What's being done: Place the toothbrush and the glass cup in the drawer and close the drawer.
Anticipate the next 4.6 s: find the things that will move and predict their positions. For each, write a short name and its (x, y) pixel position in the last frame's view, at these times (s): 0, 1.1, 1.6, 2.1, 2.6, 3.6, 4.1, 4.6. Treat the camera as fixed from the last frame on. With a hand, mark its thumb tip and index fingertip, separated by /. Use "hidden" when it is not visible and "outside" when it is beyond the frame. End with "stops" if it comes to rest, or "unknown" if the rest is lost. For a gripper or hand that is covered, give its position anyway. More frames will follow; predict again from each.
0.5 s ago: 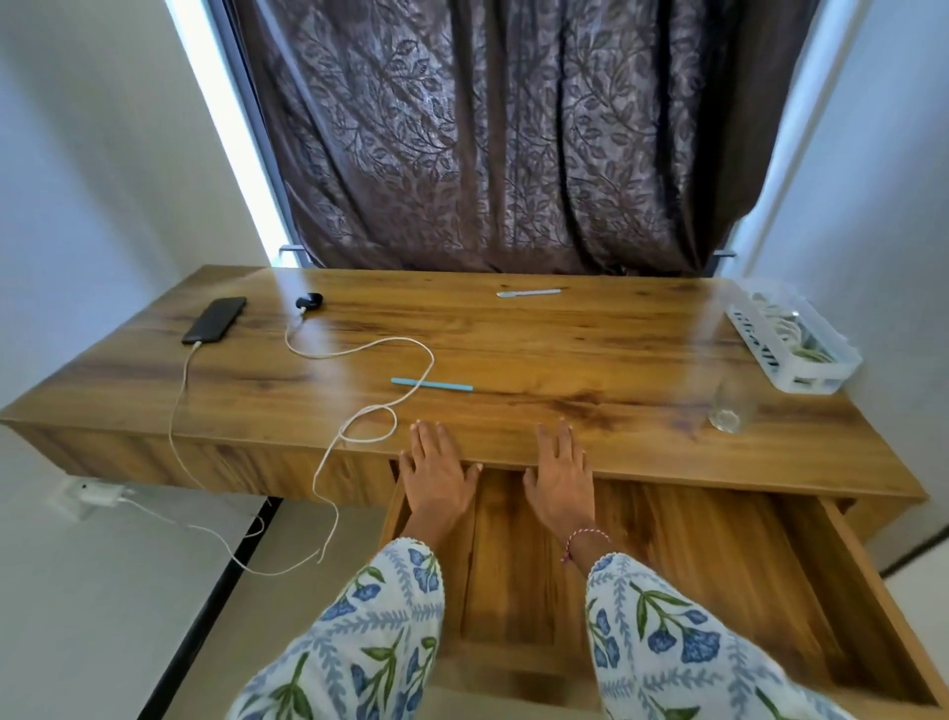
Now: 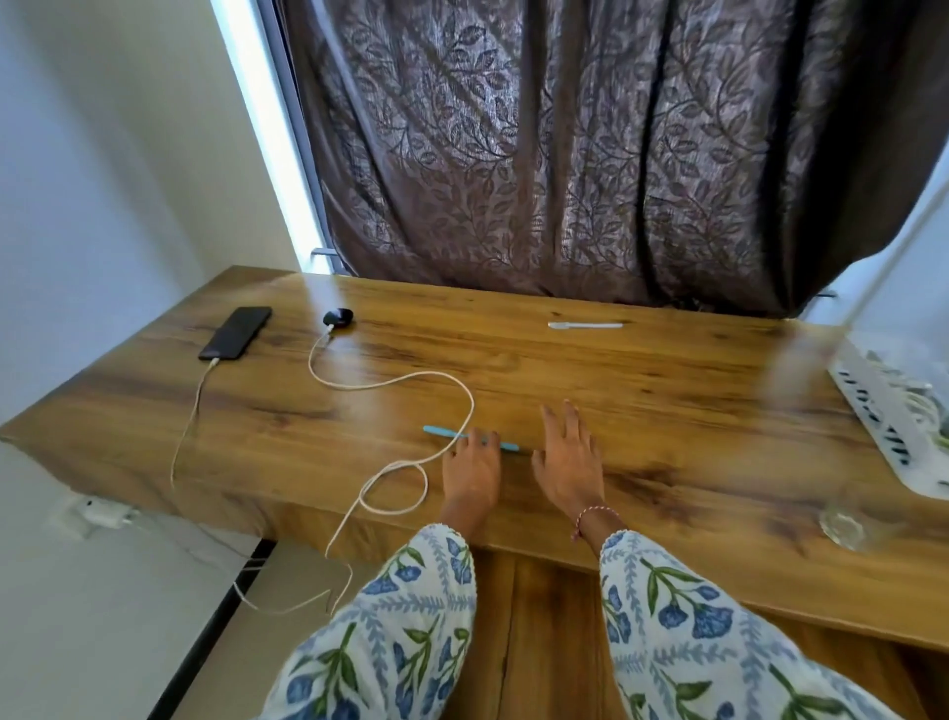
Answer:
light blue pen-like stick: (472, 439) (561, 362) (541, 344) (527, 341) (544, 376) (531, 666) (529, 640) (518, 653)
white pen-like stick: (586, 325) (586, 325) (586, 325) (586, 324) (585, 359) (599, 626) (599, 651) (597, 638)
left hand: (486, 459)/(487, 429) (551, 370)/(550, 369) (537, 343)/(540, 339) (525, 337)/(530, 335) (543, 370)/(546, 369) (543, 641)/(537, 635) (531, 637)/(523, 635) (521, 633)/(518, 631)
right hand: (538, 445)/(548, 399) (581, 384)/(577, 381) (581, 364)/(573, 366) (577, 326)/(567, 316) (587, 354)/(583, 355) (602, 628)/(600, 618) (600, 651)/(603, 644) (600, 641)/(601, 632)

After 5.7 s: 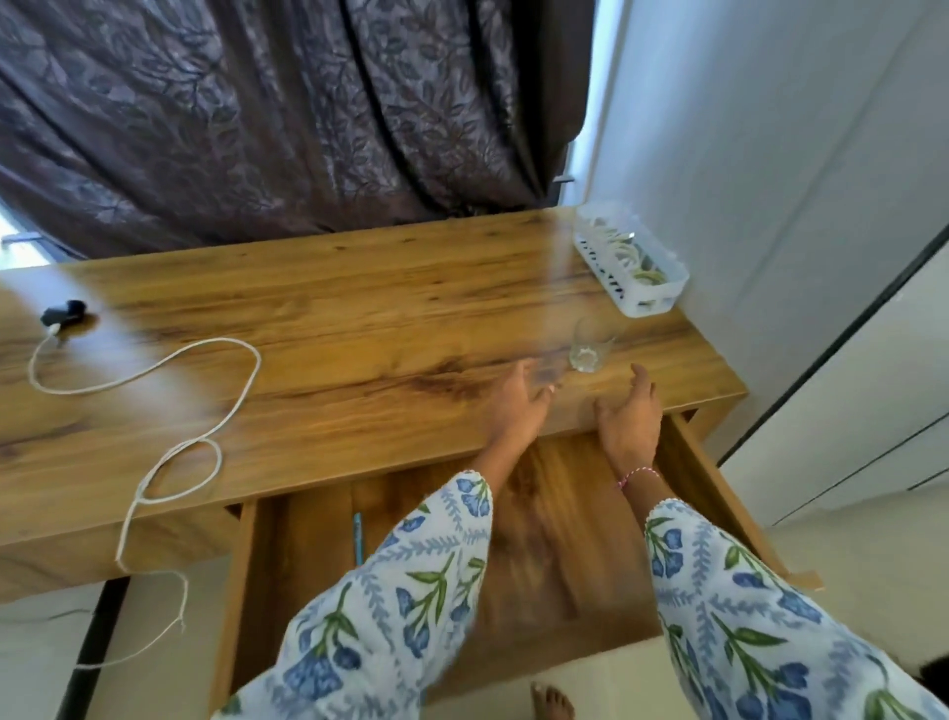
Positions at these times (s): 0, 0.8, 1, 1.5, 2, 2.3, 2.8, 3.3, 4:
clear glass cup: (589, 346) (591, 407) (587, 475) (573, 493) (584, 515) (584, 515) hidden hidden hidden
wooden drawer: (497, 564) (497, 564) (497, 564) (497, 564) (516, 574) (513, 566) (495, 508) (483, 472) (485, 464)
left hand: (552, 386)/(533, 361) (593, 429)/(572, 396) (590, 498)/(571, 457) (572, 514)/(556, 484) (555, 664)/(511, 581) (515, 675)/(486, 594) (480, 557)/(464, 487) (458, 491)/(452, 417) (400, 406)/(371, 380)
right hand: (600, 398)/(634, 365) (586, 430)/(598, 382) (585, 501)/(597, 452) (577, 514)/(583, 472) (548, 639)/(558, 559) (532, 659)/(544, 575) (502, 530)/(515, 467) (482, 453)/(504, 399) (416, 456)/(415, 373)

